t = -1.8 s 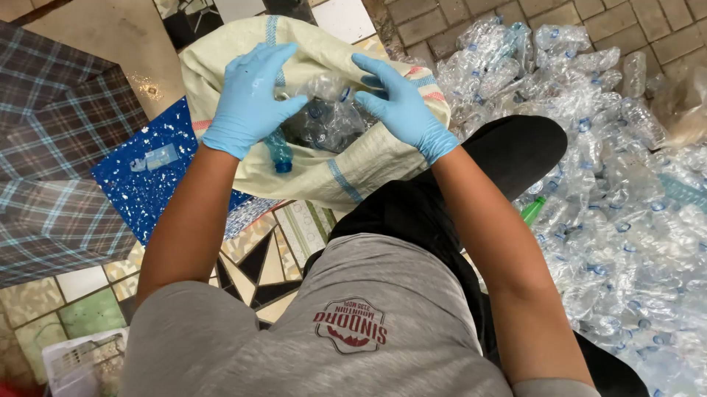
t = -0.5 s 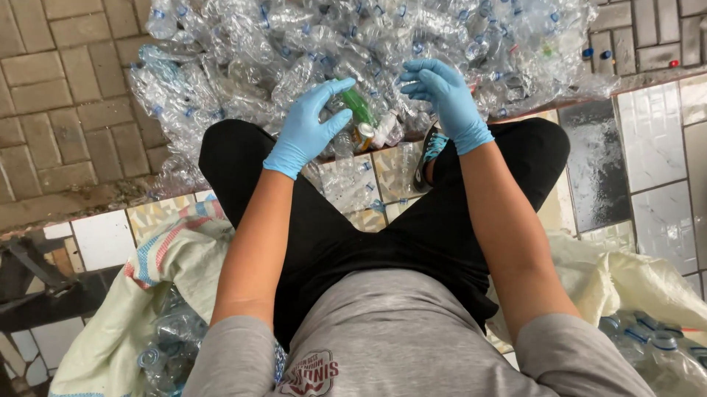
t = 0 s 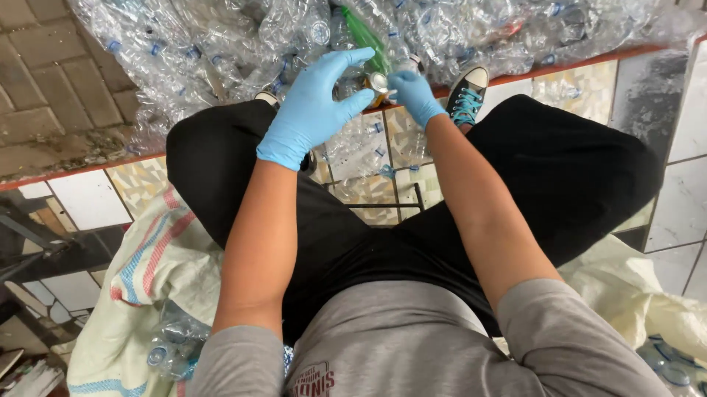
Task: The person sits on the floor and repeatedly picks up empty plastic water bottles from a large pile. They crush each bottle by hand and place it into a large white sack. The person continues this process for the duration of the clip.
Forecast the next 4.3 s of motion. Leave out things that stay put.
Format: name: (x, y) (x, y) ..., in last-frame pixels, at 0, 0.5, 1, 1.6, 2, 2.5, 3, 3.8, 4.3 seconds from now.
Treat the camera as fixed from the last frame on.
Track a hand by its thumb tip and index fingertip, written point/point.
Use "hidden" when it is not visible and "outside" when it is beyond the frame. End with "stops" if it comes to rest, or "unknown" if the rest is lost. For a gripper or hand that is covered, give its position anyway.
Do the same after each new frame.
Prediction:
clear plastic bottle with blue neck ring: hidden hidden (363, 77) (356, 106) (385, 139) (385, 131) (402, 147) (415, 150) (412, 150)
left hand: (371, 91)/(373, 51) (360, 95)/(367, 51) (374, 95)/(349, 60) (396, 157)/(382, 128) (395, 176)/(384, 143) (399, 170)/(386, 140) (399, 193)/(407, 181) (396, 192)/(416, 159) (400, 196)/(412, 161)
right hand: (391, 80)/(383, 79) (356, 105)/(365, 113) (363, 87)/(384, 76) (378, 125)/(373, 82) (398, 107)/(392, 70) (397, 105)/(394, 71) (436, 96)/(391, 70) (454, 107)/(425, 93) (436, 97)/(410, 89)

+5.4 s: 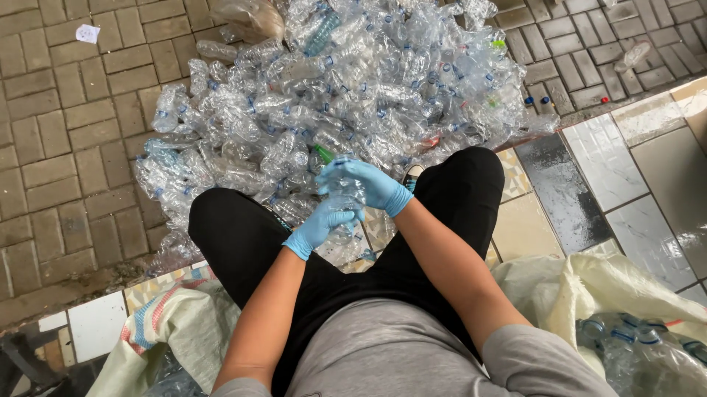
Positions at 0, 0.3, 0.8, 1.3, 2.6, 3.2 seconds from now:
clear plastic bottle with blue neck ring: (346, 198) (347, 204) (335, 190) (335, 178) (331, 159) (330, 136)
left hand: (357, 214)/(363, 206) (330, 209)/(366, 218) (362, 212)/(339, 183) (354, 194)/(345, 182) (346, 176)/(329, 161) (335, 152)/(328, 138)
right hand: (336, 167)/(323, 168) (341, 170)/(335, 168) (320, 161)/(321, 161) (319, 154)/(326, 151) (317, 138)/(323, 142) (318, 112)/(329, 126)

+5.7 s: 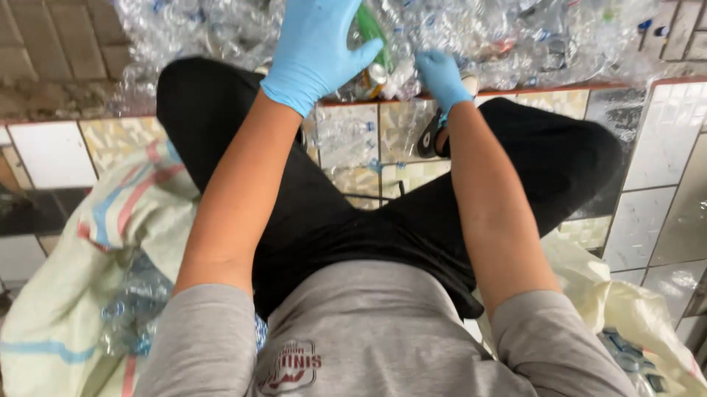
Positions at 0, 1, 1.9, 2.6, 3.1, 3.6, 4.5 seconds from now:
clear plastic bottle with blue neck ring: hidden (436, 62) (408, 18) (388, 66) (403, 70) (393, 58) (394, 76)
left hand: (384, 35)/outside (390, 77)/(382, 50) (413, 89)/(404, 43) (397, 104)/(391, 99) (401, 117)/(400, 109) (409, 115)/(403, 78) (386, 102)/(401, 88)
right hand: (420, 72)/(417, 65) (417, 82)/(438, 78) (434, 9)/outside (375, 27)/(391, 10) (442, 15)/outside (384, 38)/outside (396, 60)/outside

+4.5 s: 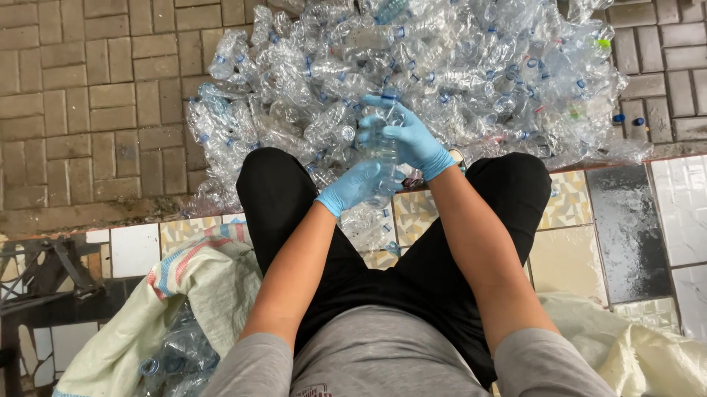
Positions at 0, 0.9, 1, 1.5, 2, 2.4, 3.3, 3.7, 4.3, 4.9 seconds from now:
clear plastic bottle with blue neck ring: (383, 146) (384, 151) (385, 149) (382, 148) (374, 141) (395, 155) (385, 146) (393, 171) (388, 149) (376, 148)
left hand: (380, 164)/(393, 157) (395, 165)/(396, 165) (395, 161)/(397, 163) (407, 183)/(385, 153) (382, 164)/(378, 155) (395, 195)/(405, 182) (400, 160)/(383, 138) (391, 167)/(406, 185) (403, 167)/(394, 152) (387, 157)/(383, 150)
right hand: (379, 131)/(368, 98) (373, 134)/(361, 110) (372, 132)/(366, 110) (355, 132)/(365, 114) (354, 124)/(374, 114) (407, 109)/(382, 108) (376, 106)/(381, 117) (409, 119)/(387, 132) (374, 114)/(377, 123) (363, 121)/(375, 127)

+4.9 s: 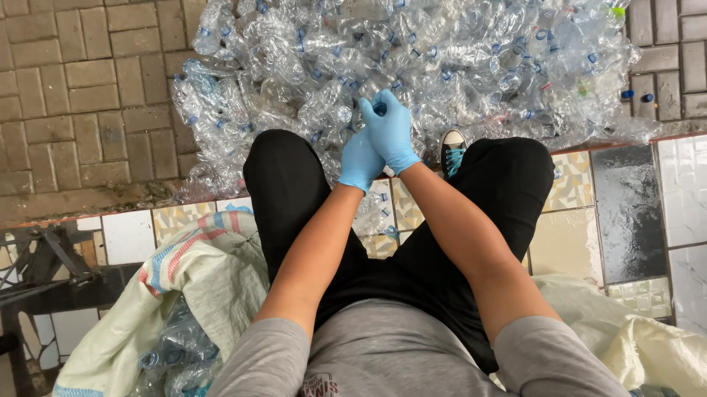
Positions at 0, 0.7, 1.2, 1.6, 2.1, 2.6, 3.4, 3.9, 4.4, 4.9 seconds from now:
clear plastic bottle with blue neck ring: (374, 132) (345, 117) (370, 95) (306, 111) (129, 269) outside hidden hidden hidden hidden
left hand: (386, 142)/(382, 135) (365, 108)/(366, 100) (371, 117)/(367, 101) (320, 129)/(321, 120) (162, 287)/(176, 285) outside (260, 204)/(259, 177) unknown
right hand: (360, 104)/(373, 110) (366, 126)/(371, 84) (364, 110)/(377, 100) (351, 108)/(339, 83) (395, 83)/(392, 71) (392, 103)/(392, 90) (408, 110)/(414, 96) (382, 175)/(387, 173) (321, 178)/(326, 178) (369, 105)/(373, 108)

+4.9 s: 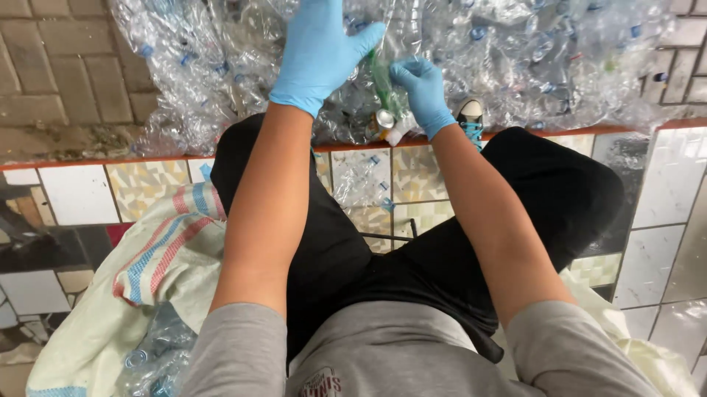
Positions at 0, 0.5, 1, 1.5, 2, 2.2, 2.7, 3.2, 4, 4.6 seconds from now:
clear plastic bottle with blue neck ring: (402, 55) (467, 135) (456, 131) (493, 163) (460, 135) (443, 121) (485, 178) (454, 150) (421, 115) (445, 173)
left hand: (393, 30)/outside (449, 147)/(446, 141) (453, 185)/(419, 117) (430, 206)/(492, 195) (465, 179)/(469, 146) (450, 151)/(440, 145) (464, 225)/(477, 223) (460, 178)/(449, 182) (424, 132)/(426, 127) (455, 194)/(455, 202)
right hand: (389, 65)/(393, 69) (492, 136)/(482, 64) (470, 82)/(476, 74) (552, 149)/(509, 103) (461, 98)/(466, 105) (437, 88)/(444, 82) (512, 148)/(488, 139) (445, 113)/(447, 116) (421, 84)/(427, 87) (478, 181)/(411, 127)

